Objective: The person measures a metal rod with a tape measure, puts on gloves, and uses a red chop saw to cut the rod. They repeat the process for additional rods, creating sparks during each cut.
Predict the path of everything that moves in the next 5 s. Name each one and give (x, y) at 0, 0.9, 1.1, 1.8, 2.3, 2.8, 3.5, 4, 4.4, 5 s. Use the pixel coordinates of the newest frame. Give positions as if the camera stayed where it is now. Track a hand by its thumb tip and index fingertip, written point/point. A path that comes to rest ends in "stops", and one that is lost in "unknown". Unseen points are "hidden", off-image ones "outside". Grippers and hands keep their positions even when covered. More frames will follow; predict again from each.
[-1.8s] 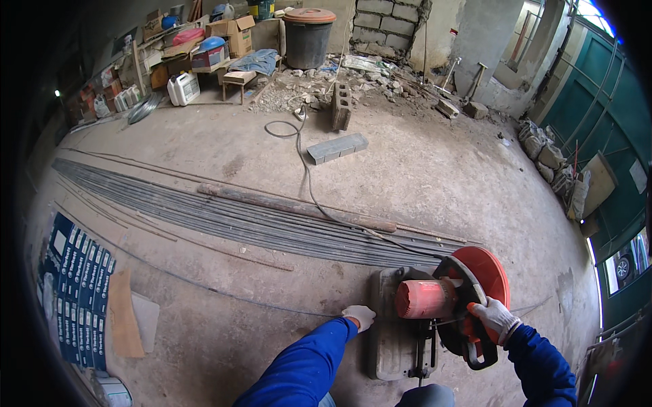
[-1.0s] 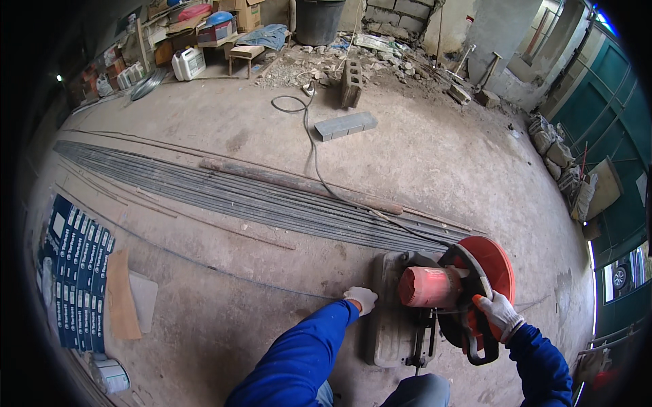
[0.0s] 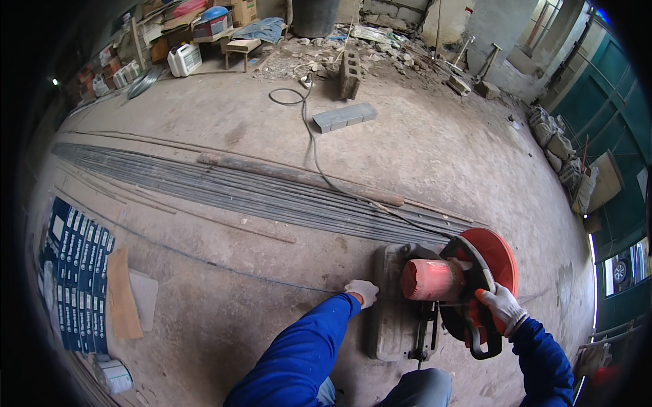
red chop saw: (452, 283) (444, 282) (443, 285) (449, 260) (445, 264) stops
left hand: (375, 300)/(372, 294) (317, 281)/(306, 266) (226, 315)/(220, 304) (106, 309)/(118, 311) (257, 52)/(257, 67) (324, 54)/(324, 61) (359, 35)/(357, 42) (362, 16)/(346, 24) outside/(345, 2) outside
right hand: (479, 292)/(477, 294) (467, 291)/(475, 288) (467, 313)/(488, 293) (486, 280)/(501, 259) (485, 263)/(485, 269) (464, 159)/(463, 167) (464, 77)/(461, 85) (427, 20)/(431, 25) (413, 13)/(417, 18) outside

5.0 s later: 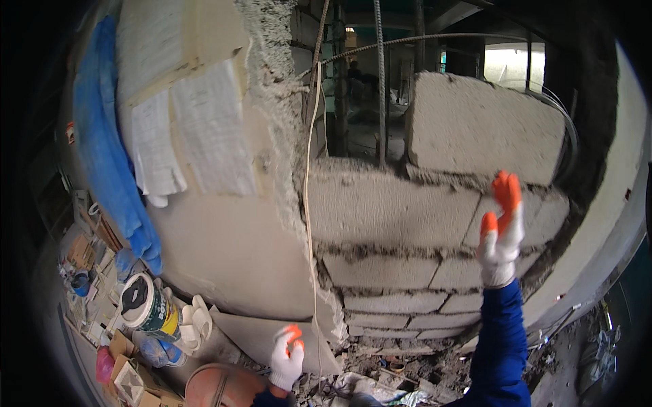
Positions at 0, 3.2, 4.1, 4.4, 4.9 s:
left hand: (298, 345)/(297, 335) outside unknown
right hand: (490, 217)/(508, 183) (315, 204)/(326, 173) (159, 397)/(164, 397) unknown

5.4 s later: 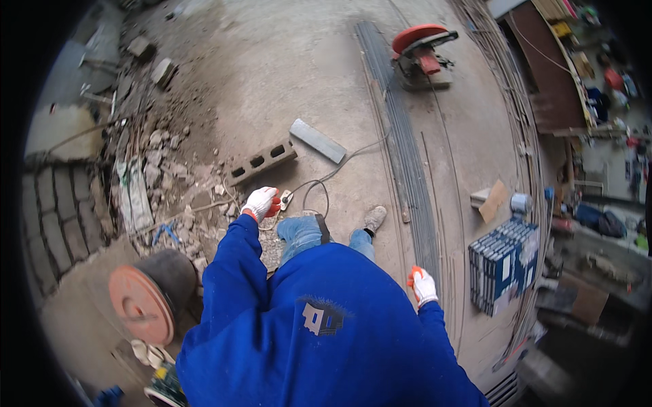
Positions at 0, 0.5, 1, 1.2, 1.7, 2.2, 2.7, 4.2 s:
white power strip: (285, 199) (285, 199) (285, 199) (285, 199) (285, 199) (285, 199) (285, 199) (392, 130)
black power cord: (331, 175) (331, 175) (331, 175) (331, 175) (331, 175) (331, 175) (335, 170) (428, 145)
left hand: (273, 190)/(276, 192) (328, 248)/(330, 252) (337, 201)/(344, 204) (343, 200)/(351, 200) (419, 215)/(420, 217) (325, 185)/(326, 191) (314, 182)/(315, 179) (429, 142)/(425, 143)
right hand: (415, 272)/(412, 269) (456, 202)/(453, 200) (445, 155)/(440, 154) (448, 138)/(445, 138) (447, 103)/(443, 103) (407, 135)/(403, 136) (392, 131)/(388, 132) (417, 125)/(412, 120)

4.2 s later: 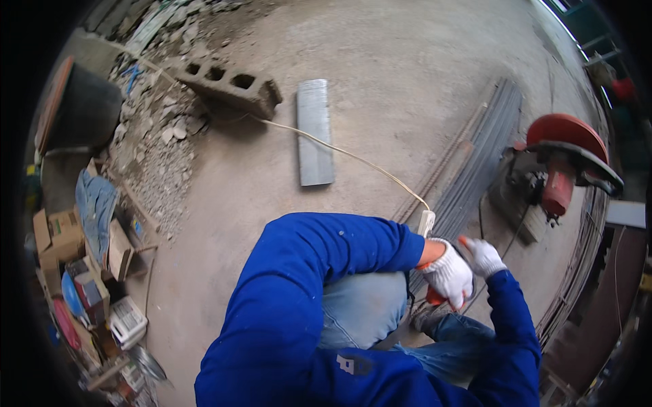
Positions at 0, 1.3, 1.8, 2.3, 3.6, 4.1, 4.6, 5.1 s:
white power strip: (426, 224) (366, 188) (368, 189) (364, 190) (350, 218) (346, 220) (344, 220) (353, 220)
black power cord: (448, 303) (399, 304) (433, 306) (432, 303) (421, 306) (400, 304) (398, 302) (425, 295)
left hand: (459, 310)/(450, 303) (409, 204)/(386, 202) (401, 189)/(386, 190) (393, 183)/(381, 181) (346, 217)/(339, 211) (338, 214)/(340, 209) (339, 218)/(331, 216) (305, 140)/(280, 144)
right hand: (461, 254)/(462, 240) (600, 171)/(603, 160) (594, 170)/(591, 164) (594, 170)/(592, 166) (593, 171)/(590, 166) (595, 178)/(591, 171) (594, 189)/(590, 183) (589, 191)/(586, 184)

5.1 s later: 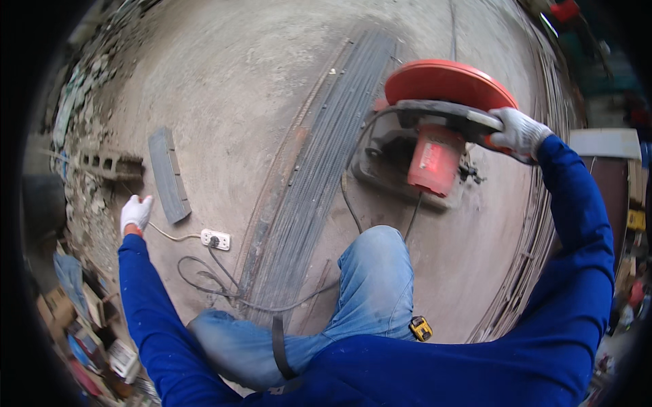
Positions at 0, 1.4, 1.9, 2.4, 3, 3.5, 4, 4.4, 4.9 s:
white power strip: (215, 240) (215, 240) (215, 240) (215, 240) (215, 240) (303, 295) (287, 246) (282, 242) (280, 242)
black power cord: (255, 307) (255, 307) (255, 307) (255, 307) (255, 307) (268, 303) (297, 312) (311, 276) (321, 274)
left hand: (150, 196)/(140, 204) (247, 346)/(252, 344) (358, 386)/(358, 383) (400, 384)/(395, 380) (224, 264)/(207, 268) (313, 317)/(304, 309) (295, 255)/(285, 253) (281, 244)/(278, 242) (280, 242)/(277, 245)
right hand: (493, 140)/(489, 129) (474, 160)/(469, 151) (467, 161)/(460, 149) (456, 142)/(455, 135) (488, 125)/(485, 122) (484, 110)/(484, 99) (482, 109)/(478, 98) (479, 111)/(473, 99) (482, 130)/(479, 126)

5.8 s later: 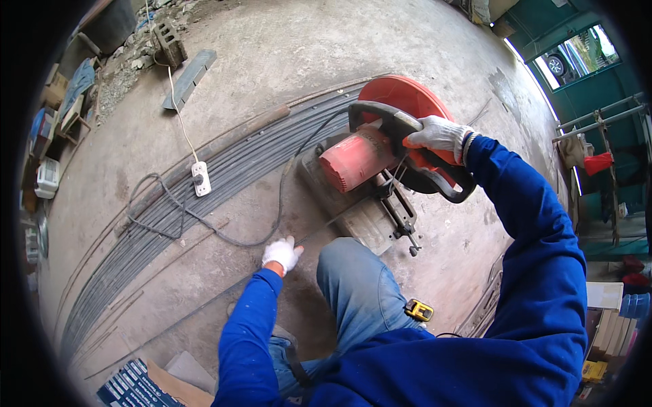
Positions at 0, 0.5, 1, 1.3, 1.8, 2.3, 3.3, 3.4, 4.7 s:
red chop saw: (377, 153) (378, 152) (377, 153) (377, 155) (376, 156) (377, 157) (385, 157) (385, 159) (372, 133)
long thin metal rod: (285, 254) (275, 254) (275, 248) (274, 251) (265, 255) (277, 248) (283, 237) (284, 236) (293, 234)
left hand: (297, 245)/(287, 242) (291, 241)/(284, 242) (289, 236)/(281, 237) (288, 241)/(280, 241) (280, 246)/(271, 245) (292, 238)/(287, 242) (290, 224)/(285, 227) (290, 222)/(282, 225) (303, 222)/(294, 227)
right hand: (406, 142)/(409, 148) (406, 143)/(408, 147) (406, 143)/(406, 147) (406, 141)/(408, 146) (406, 141)/(406, 144) (405, 141)/(408, 147) (400, 141)/(406, 136) (396, 140)/(399, 134) (377, 84)/(382, 86)

